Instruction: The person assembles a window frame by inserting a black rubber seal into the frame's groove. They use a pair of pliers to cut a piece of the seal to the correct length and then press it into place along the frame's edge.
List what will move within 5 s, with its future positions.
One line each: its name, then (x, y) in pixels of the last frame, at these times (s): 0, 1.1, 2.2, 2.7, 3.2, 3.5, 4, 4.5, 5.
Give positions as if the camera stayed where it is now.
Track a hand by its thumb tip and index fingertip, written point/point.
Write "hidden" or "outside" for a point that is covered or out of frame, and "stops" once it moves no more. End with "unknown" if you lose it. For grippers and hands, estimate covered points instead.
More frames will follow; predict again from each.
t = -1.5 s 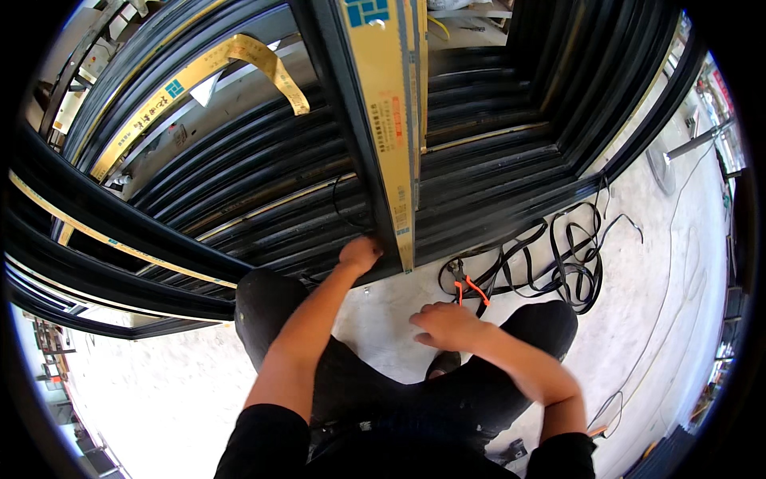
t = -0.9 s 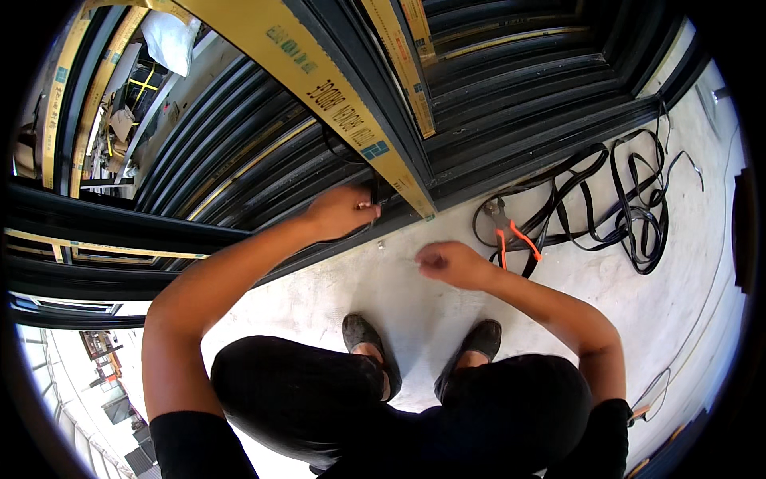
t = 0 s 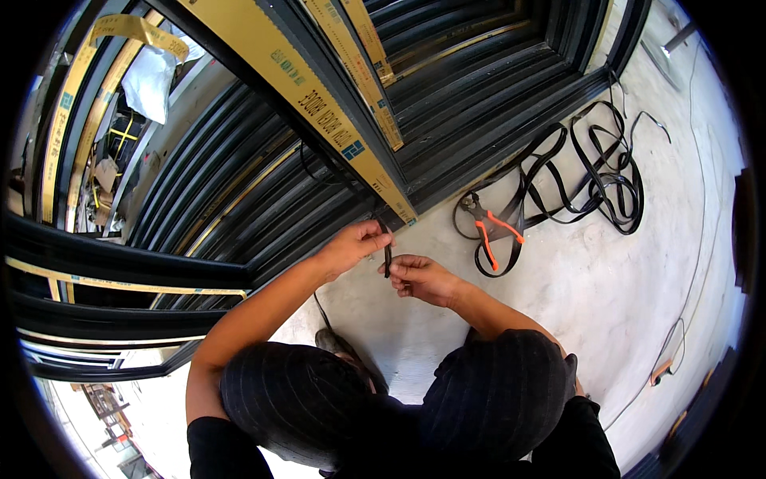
black rubber seal strip: (365, 204) (336, 185) (335, 182) (334, 182) (334, 183) (333, 183) (328, 179) stops
left hand: (390, 238)/(390, 243) (373, 204)/(364, 204) (378, 204)/(372, 202) (377, 204)/(370, 202) (377, 202)/(374, 196) (374, 201)/(371, 195) (372, 198)/(368, 197) (360, 185)/(356, 182) (370, 188)/(356, 190)
right hand: (393, 265)/(383, 271) (403, 306)/(400, 301) (405, 310)/(407, 308) (403, 311)/(404, 308) (404, 311)/(405, 308) (401, 310)/(401, 308) (403, 311)/(403, 309) (403, 311)/(404, 309) (460, 329)/(457, 321)

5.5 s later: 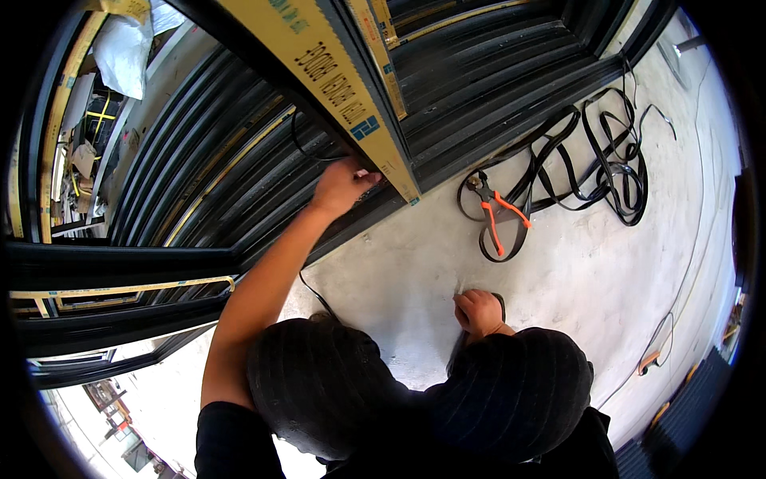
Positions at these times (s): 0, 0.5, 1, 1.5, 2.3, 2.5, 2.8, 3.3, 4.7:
black rubber seal strip: (321, 158) (301, 115) (310, 97) (287, 79) (316, 126) (319, 126) (320, 136) (322, 133) (323, 142)
left hand: (374, 172)/(364, 170) (330, 123)/(322, 133) (310, 97)/(301, 112) (270, 57)/(281, 93) (349, 131)/(337, 149) (355, 137)/(342, 150) (358, 150)/(344, 165) (360, 144)/(341, 159) (364, 158)/(356, 156)

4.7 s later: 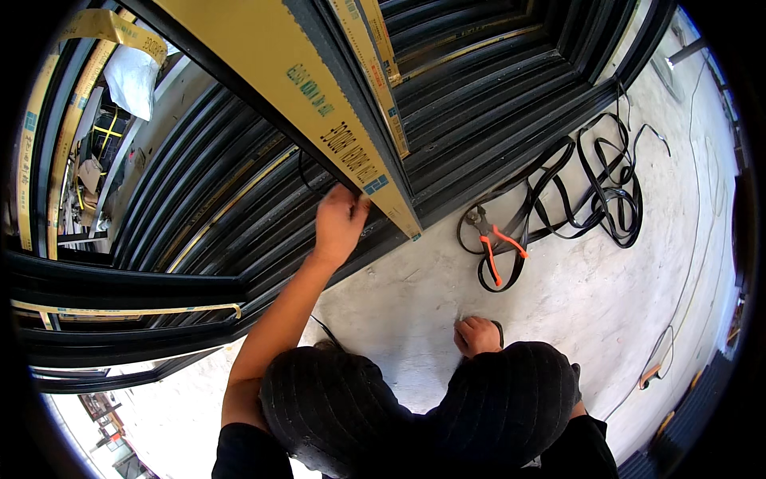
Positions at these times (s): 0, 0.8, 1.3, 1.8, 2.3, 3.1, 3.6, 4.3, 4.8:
black rubber seal strip: (328, 180) (318, 197) (318, 197) hidden hidden hidden hidden hidden hidden
black rubber seal strip: (318, 321) (312, 324) (355, 347) (322, 349) (226, 394) (274, 349) (310, 342) (148, 420) hidden
left hand: (367, 196)/(359, 194) (308, 268)/(303, 261) (339, 363)/(343, 359) (251, 371)/(253, 366) (197, 368)/(201, 364) (223, 431)/(226, 431) (258, 442)/(256, 446) (199, 385)/(224, 389) unknown
right hand: (458, 333)/(459, 328) (447, 335)/(445, 331) (365, 348)/(358, 338) (435, 312)/(440, 309) (352, 351)/(358, 328) (335, 256)/(336, 244) (280, 238)/(287, 224) (155, 379)/(160, 369) unknown

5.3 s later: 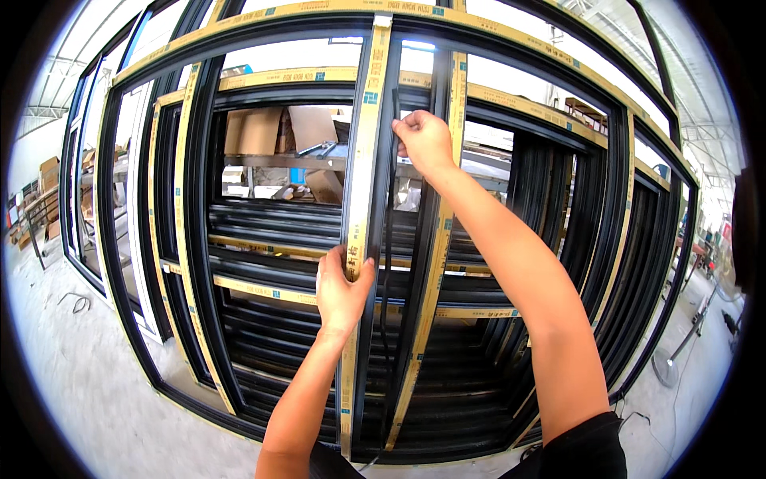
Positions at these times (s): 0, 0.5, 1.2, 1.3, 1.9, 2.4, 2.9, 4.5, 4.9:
black rubber seal strip: (387, 269) (388, 221) (413, 207) (416, 206) (393, 226) (394, 205) (369, 227) (380, 231) (372, 241)
left hand: (367, 263)/(344, 250) (372, 268)/(351, 252) (382, 268)/(358, 250) (381, 270)/(357, 251) (374, 273)/(354, 255) (371, 274)/(350, 255) (349, 275)/(334, 256) (358, 269)/(341, 256) (360, 277)/(339, 264)
right hand: (394, 123)/(399, 131) (393, 115)/(400, 124) (407, 91)/(404, 102) (408, 89)/(403, 100) (398, 99)/(409, 111) (401, 52)/(411, 58) (377, 65)/(383, 79) (372, 141)/(379, 158) (369, 174)/(375, 192)

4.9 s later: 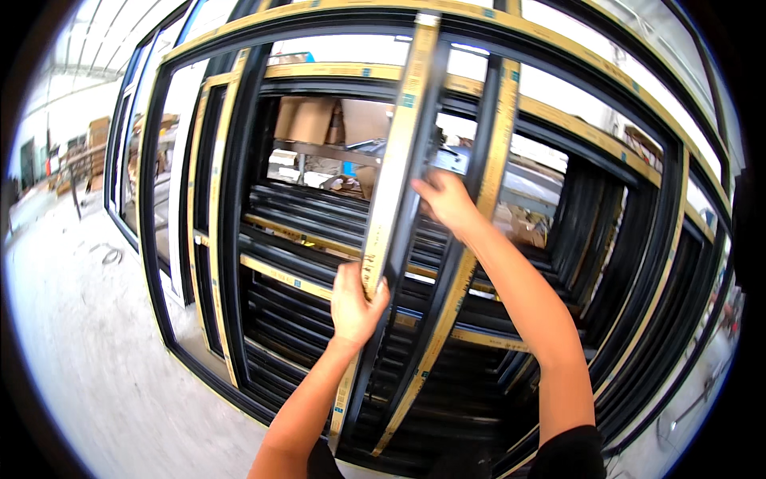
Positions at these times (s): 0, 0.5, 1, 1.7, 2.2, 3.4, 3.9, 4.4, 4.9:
black rubber seal strip: (405, 249) (423, 251) (419, 271) (425, 225) (413, 232) (391, 312) (383, 317) (388, 304) (394, 283)
left hand: (383, 283)/(365, 266) (382, 344)/(364, 325) (383, 339)/(364, 317) (375, 345)/(359, 326) (369, 344)/(354, 325) stops
right hand: (412, 179)/(416, 199) (427, 202)/(432, 219) (419, 243)/(417, 255) (449, 61)/(451, 76) (422, 177)/(424, 205) (389, 322)/(390, 323) (382, 322)/(388, 330) (390, 307)/(395, 309) (397, 278)/(402, 281)

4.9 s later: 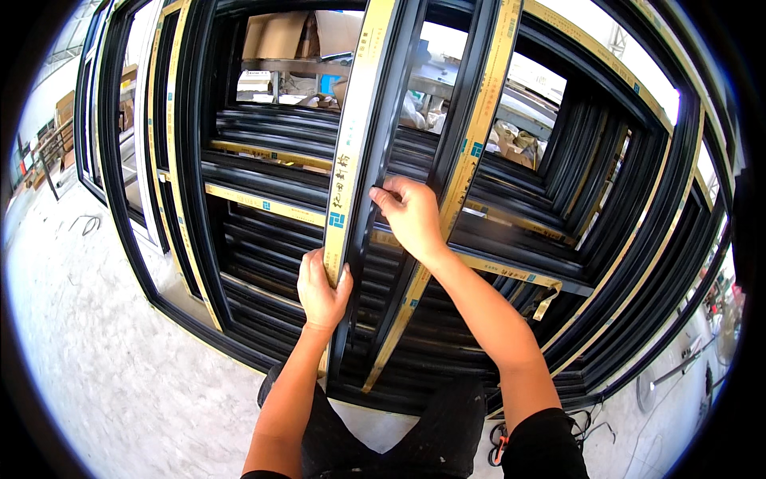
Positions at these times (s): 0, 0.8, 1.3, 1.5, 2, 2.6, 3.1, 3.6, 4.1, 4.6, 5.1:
black rubber seal strip: (371, 198) (352, 267) (352, 289) (350, 294) (348, 292) (344, 283) (349, 277) (350, 263) (357, 226) (356, 272) (357, 285)
left hand: (342, 266)/(327, 250) (344, 268)/(326, 249) (344, 266)/(325, 249) (344, 266)/(325, 248) (342, 265)/(324, 250) (339, 265)/(323, 251) (341, 264)/(324, 250) (340, 264)/(323, 249) (340, 267)/(325, 253) (334, 350)/(318, 336) (336, 351)/(322, 338)
right hand: (373, 192)/(380, 195) (347, 297)/(354, 304) (346, 330)/(351, 326) (347, 330)/(354, 329) (343, 326)/(350, 323) (343, 312)/(350, 310) (348, 295)/(355, 293) (352, 273)/(361, 273) (371, 161)/(379, 174) (350, 293)/(358, 299) (353, 294)/(362, 298)

